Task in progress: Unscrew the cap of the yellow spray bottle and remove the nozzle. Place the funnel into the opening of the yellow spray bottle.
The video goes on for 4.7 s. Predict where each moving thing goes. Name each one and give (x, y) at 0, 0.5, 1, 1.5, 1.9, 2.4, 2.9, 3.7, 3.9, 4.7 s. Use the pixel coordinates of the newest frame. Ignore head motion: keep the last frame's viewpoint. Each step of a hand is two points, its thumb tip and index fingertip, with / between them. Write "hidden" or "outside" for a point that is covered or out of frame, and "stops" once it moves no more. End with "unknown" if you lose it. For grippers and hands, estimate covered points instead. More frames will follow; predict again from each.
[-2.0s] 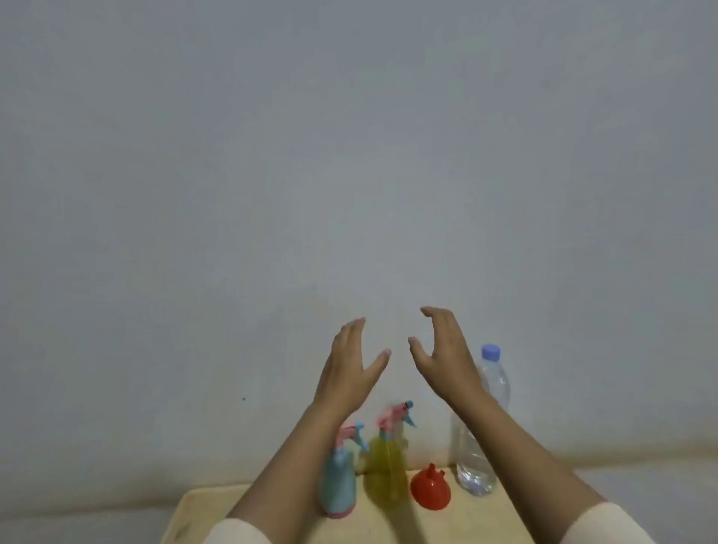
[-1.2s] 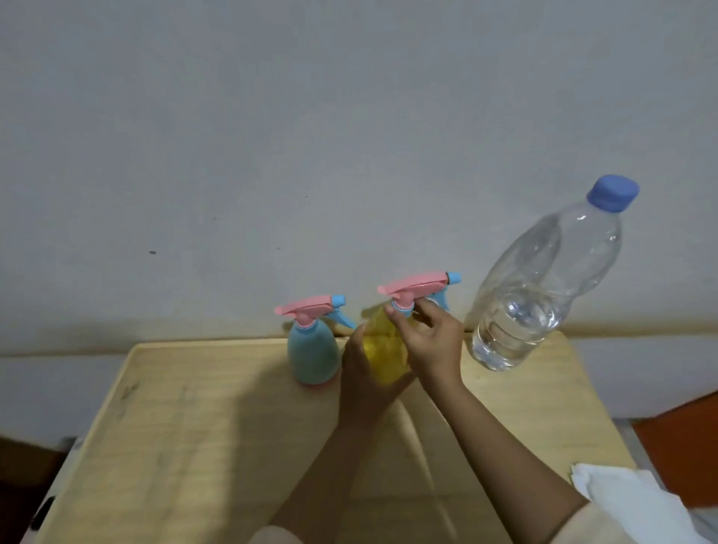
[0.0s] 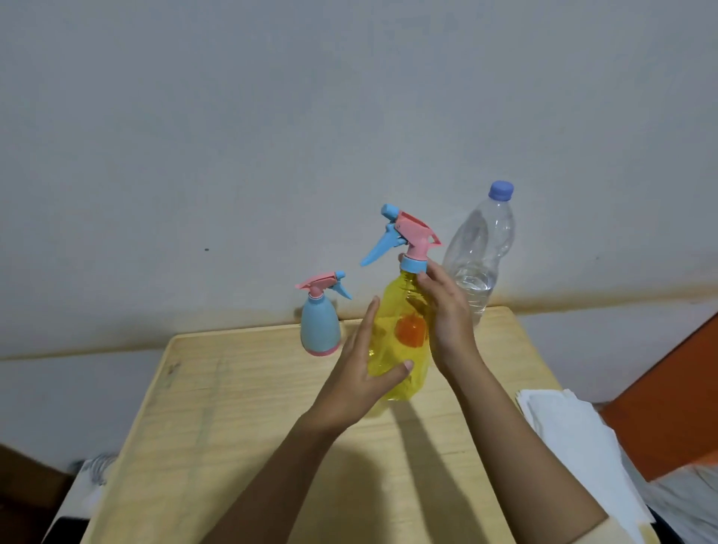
yellow spray bottle: (401, 337) (385, 343) (329, 350) (334, 374) (336, 374) (336, 379) (342, 380) (345, 373) (347, 377) (341, 382)
pink and blue spray nozzle: (411, 232) (416, 234) (500, 185) (409, 366) (387, 368) (387, 375) stops
red funnel: (411, 330) (411, 330) (411, 330) (411, 330) (411, 330) (410, 323) (403, 317) (367, 321) (347, 321) (332, 332)
left hand: (416, 359)/(381, 294) (402, 364)/(367, 298) (348, 362)/(308, 317) (356, 394)/(316, 345) (356, 390)/(321, 349) (355, 394)/(323, 349) (359, 395)/(328, 350) (355, 396)/(336, 350) (353, 397)/(325, 353) (341, 388)/(324, 362)
right hand: (413, 273)/(406, 255) (384, 262)/(392, 250) (463, 203)/(463, 192) (404, 387)/(403, 388) (388, 376)/(395, 383) (394, 338)/(417, 319) (388, 333)/(409, 310) (354, 341)/(361, 280) (328, 344)/(331, 288) (316, 363)/(326, 292)

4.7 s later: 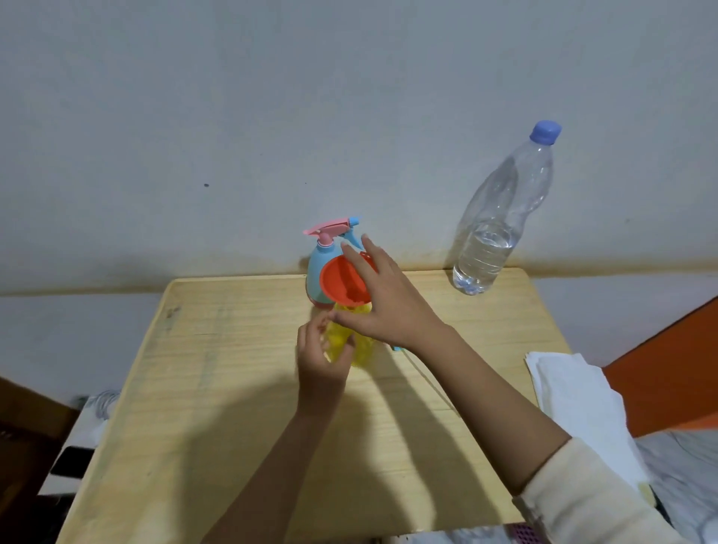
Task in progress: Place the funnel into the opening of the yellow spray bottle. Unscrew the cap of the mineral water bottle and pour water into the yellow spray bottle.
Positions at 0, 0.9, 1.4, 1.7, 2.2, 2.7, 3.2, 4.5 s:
clear plastic water bottle: (504, 213) (517, 205) (533, 282) (548, 327) (554, 346) (547, 368) (552, 353) (549, 351)
blue bottle cap: (545, 132) (550, 136) (583, 197) (611, 246) (623, 259) (639, 262) (645, 262) (493, 324)
left hand: (351, 339)/(333, 313) (546, 203)/(504, 166) (569, 288)/(520, 227) (590, 338)/(539, 263) (623, 286)/(583, 219) (641, 262)/(618, 236) (636, 265)/(618, 244) (502, 318)/(484, 300)
right hand: (328, 311)/(342, 237) (490, 238)/(510, 222) (492, 317)/(525, 294) (501, 357)/(533, 332) (526, 343)/(587, 276) (535, 324)/(591, 280) (530, 337)/(582, 277) (520, 339)/(591, 283)

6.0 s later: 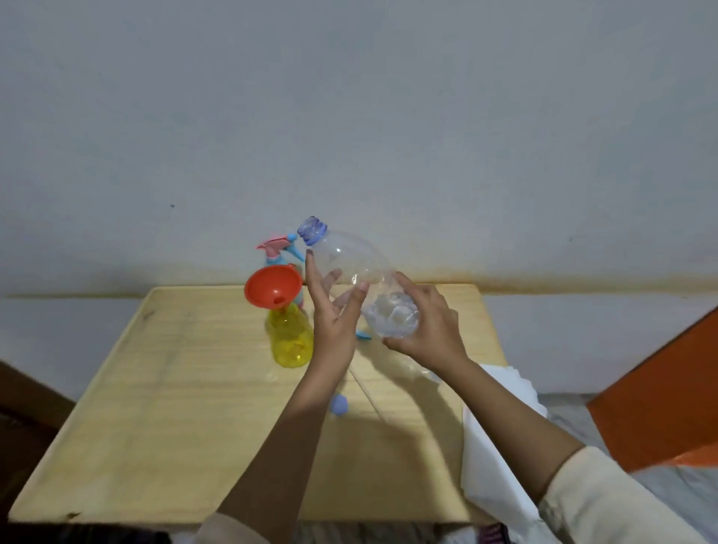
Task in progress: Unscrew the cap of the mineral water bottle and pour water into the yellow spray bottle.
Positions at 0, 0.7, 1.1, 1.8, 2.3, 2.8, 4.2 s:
clear plastic water bottle: (365, 286) (402, 312) (411, 306) (410, 301) (415, 299) (415, 299) (449, 308)
left hand: (370, 276)/(314, 242) (349, 294)/(308, 284) (347, 293)/(313, 288) (340, 289)/(311, 289) (342, 289)/(314, 289) (342, 289)/(314, 291) (471, 295)/(434, 236)
right hand: (379, 338)/(395, 269) (409, 339)/(392, 275) (417, 328)/(393, 269) (416, 318)/(388, 265) (420, 316)/(391, 266) (420, 316)/(391, 265) (414, 347)/(456, 294)

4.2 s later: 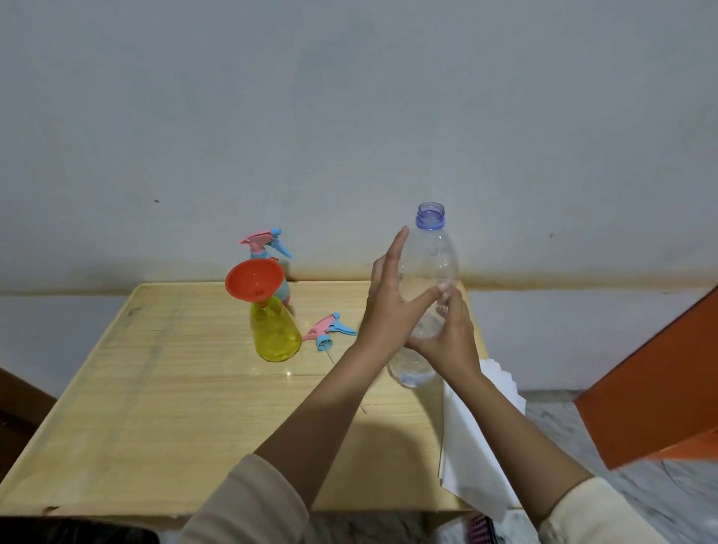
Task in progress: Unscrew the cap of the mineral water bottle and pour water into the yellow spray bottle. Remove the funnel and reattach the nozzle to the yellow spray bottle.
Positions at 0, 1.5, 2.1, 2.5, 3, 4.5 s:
pink and blue spray nozzle: (325, 330) (325, 330) (325, 330) (325, 330) (325, 330) (265, 185)
red funnel: (255, 280) (255, 280) (249, 275) (323, 284) (353, 342) (283, 309)
clear plastic water bottle: (424, 297) (405, 287) stops
left hand: (445, 284)/(409, 226) (265, 332)/(248, 309) (267, 323)/(264, 296) stops
right hand: (393, 337)/(435, 286) (241, 310)/(292, 273) (221, 292)/(273, 253) (294, 300)/(345, 267) (333, 351)/(361, 336) (245, 208)/(248, 195)

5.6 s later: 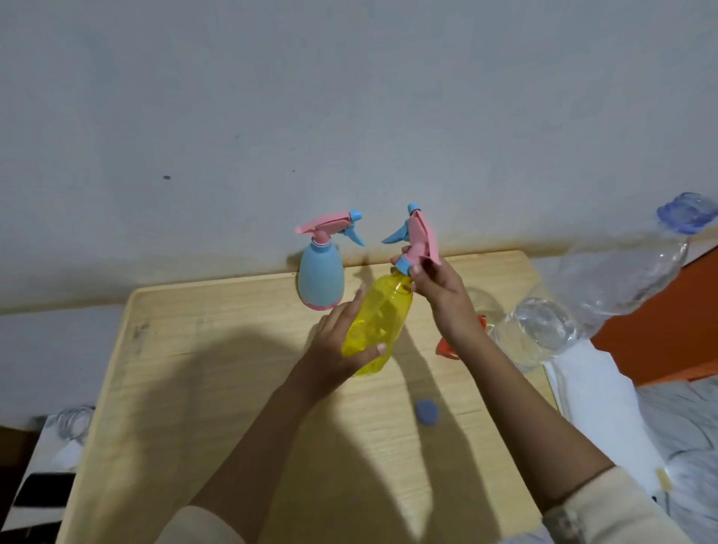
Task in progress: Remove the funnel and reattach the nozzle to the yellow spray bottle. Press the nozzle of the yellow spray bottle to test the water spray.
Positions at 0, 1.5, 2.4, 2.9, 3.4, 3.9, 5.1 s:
yellow spray bottle: (378, 323) (374, 299) (352, 295) (366, 351) (365, 513) outside outside
pink and blue spray nozzle: (417, 239) (379, 167) (393, 187) (373, 241) (361, 408) (301, 521) outside
left hand: (384, 346)/(365, 282) (387, 312)/(345, 247) (380, 321)/(331, 256) (395, 399)/(333, 307) outside/(327, 515) outside outside
right hand: (407, 264)/(400, 250) (379, 212)/(390, 208) (372, 216)/(362, 223) (368, 268)/(353, 262) (306, 415)/(335, 383) (278, 506)/(283, 496) outside

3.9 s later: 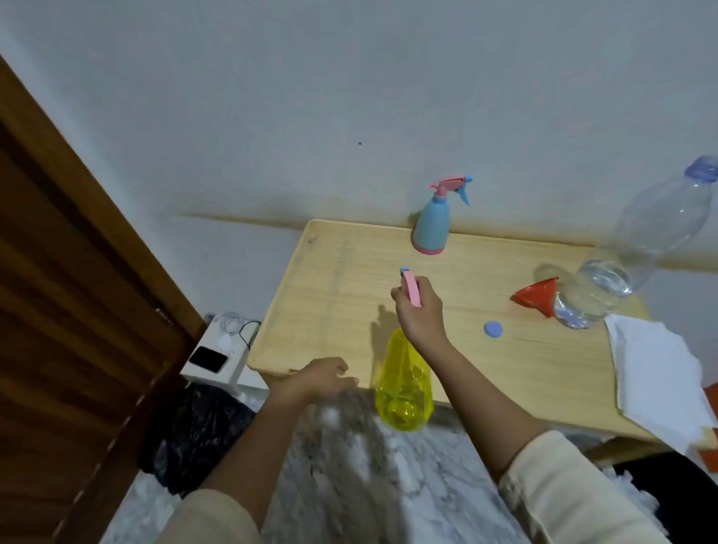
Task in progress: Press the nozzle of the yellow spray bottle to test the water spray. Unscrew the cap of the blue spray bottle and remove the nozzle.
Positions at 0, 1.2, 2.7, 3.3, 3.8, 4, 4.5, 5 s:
yellow spray bottle: (404, 381) (366, 418) (487, 224) (481, 219) (481, 219) (481, 219) (481, 219) hidden
pink and blue spray nozzle: (411, 288) (363, 312) (509, 183) (515, 180) stops
blue spray bottle: (432, 225) (432, 225) (432, 225) (432, 225) (432, 222) (429, 224) (441, 218) (464, 229)
pink and blue spray nozzle: (451, 185) (451, 185) (451, 185) (451, 185) (450, 182) (455, 181) (472, 157) (495, 155)
left hand: (362, 375)/(350, 365) (314, 396)/(302, 393) (498, 218)/(485, 217) (484, 234)/(471, 222) (443, 214)/(428, 214) (443, 224)/(421, 213) (446, 231)/(431, 190) (478, 245)/(457, 189)
right hand: (398, 288)/(400, 286) (356, 323)/(349, 323) (493, 186)/(520, 177) (505, 200)/(528, 192) (432, 194)/(440, 191) (437, 185)/(442, 187) (454, 167)/(455, 188) (475, 177)/(488, 183)

